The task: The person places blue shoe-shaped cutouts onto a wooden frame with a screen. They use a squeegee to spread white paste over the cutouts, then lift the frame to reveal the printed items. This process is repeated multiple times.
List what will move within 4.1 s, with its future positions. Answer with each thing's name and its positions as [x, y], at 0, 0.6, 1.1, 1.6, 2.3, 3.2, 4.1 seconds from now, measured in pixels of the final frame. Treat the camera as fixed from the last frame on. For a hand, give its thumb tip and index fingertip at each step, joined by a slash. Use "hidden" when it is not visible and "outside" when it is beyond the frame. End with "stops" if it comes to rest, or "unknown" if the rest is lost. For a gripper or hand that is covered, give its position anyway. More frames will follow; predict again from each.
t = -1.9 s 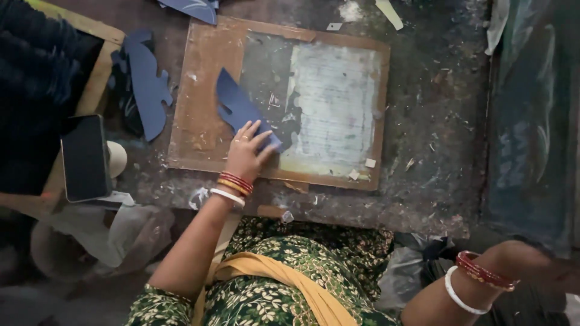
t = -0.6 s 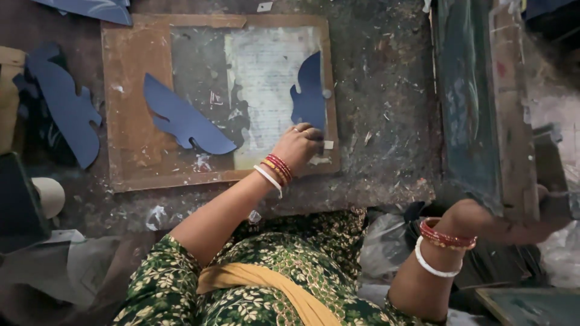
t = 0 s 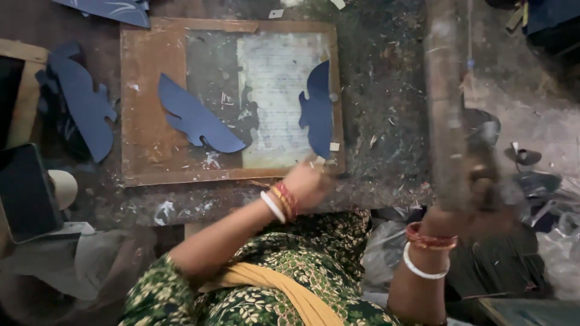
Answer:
wooden screen-printing frame: [455, 101] [372, 81] [370, 81] [420, 87] [488, 127] [490, 127] [488, 113]
small squeegee: hidden [315, 66] [322, 169] hidden hidden hidden hidden
left hand: [319, 187]/[330, 182] [298, 193]/[278, 185] [295, 198]/[277, 189] [325, 251]/[339, 223] [264, 212]/[253, 217] [264, 209]/[253, 217] [265, 205]/[254, 210]
right hand: [473, 194]/[488, 176] [325, 80]/[314, 65] [333, 180]/[314, 167] [453, 183]/[449, 173] [538, 243]/[552, 240] [545, 250]/[548, 234] [535, 226]/[564, 217]

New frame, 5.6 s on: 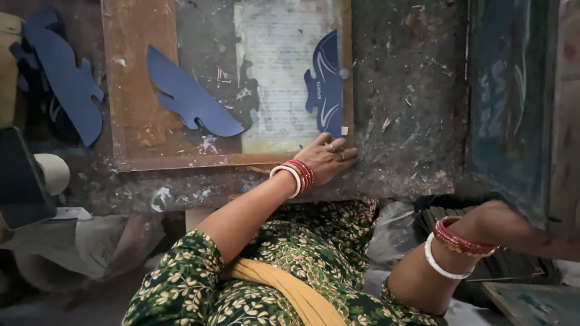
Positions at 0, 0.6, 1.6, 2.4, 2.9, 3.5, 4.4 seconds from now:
blue shoe-shaped cutout: [327, 86] [327, 85] [327, 86] [328, 84] outside hidden hidden
blue shoe-shaped cutout: [188, 95] [188, 95] [188, 95] [188, 95] [188, 95] [235, 103] [329, 80]
wooden screen-printing frame: [524, 104] [522, 105] [523, 106] [539, 101] [537, 70] [529, 70] [556, 99]
left hand: [338, 167]/[355, 159] [339, 167]/[354, 159] [340, 167]/[354, 160] [326, 128]/[334, 111] [236, 24]/[228, 16] [270, 147]/[270, 136] [331, 143]/[338, 135]
right hand: [562, 228]/outside [560, 222]/outside [557, 219]/outside outside [567, 218]/outside [563, 214]/outside outside

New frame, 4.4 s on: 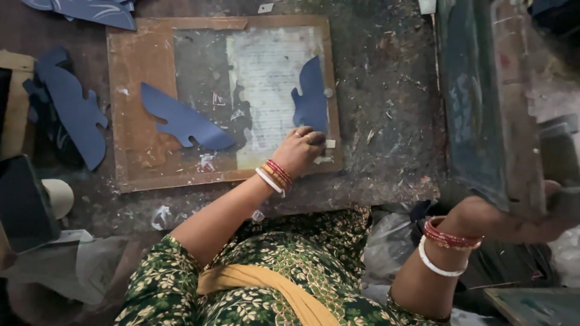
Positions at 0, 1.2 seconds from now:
wooden screen-printing frame: [491, 101] [368, 89]
left hand: [317, 156]/[324, 149] [302, 192]/[288, 189]
right hand: [542, 194]/[565, 189] [386, 126]/[383, 113]

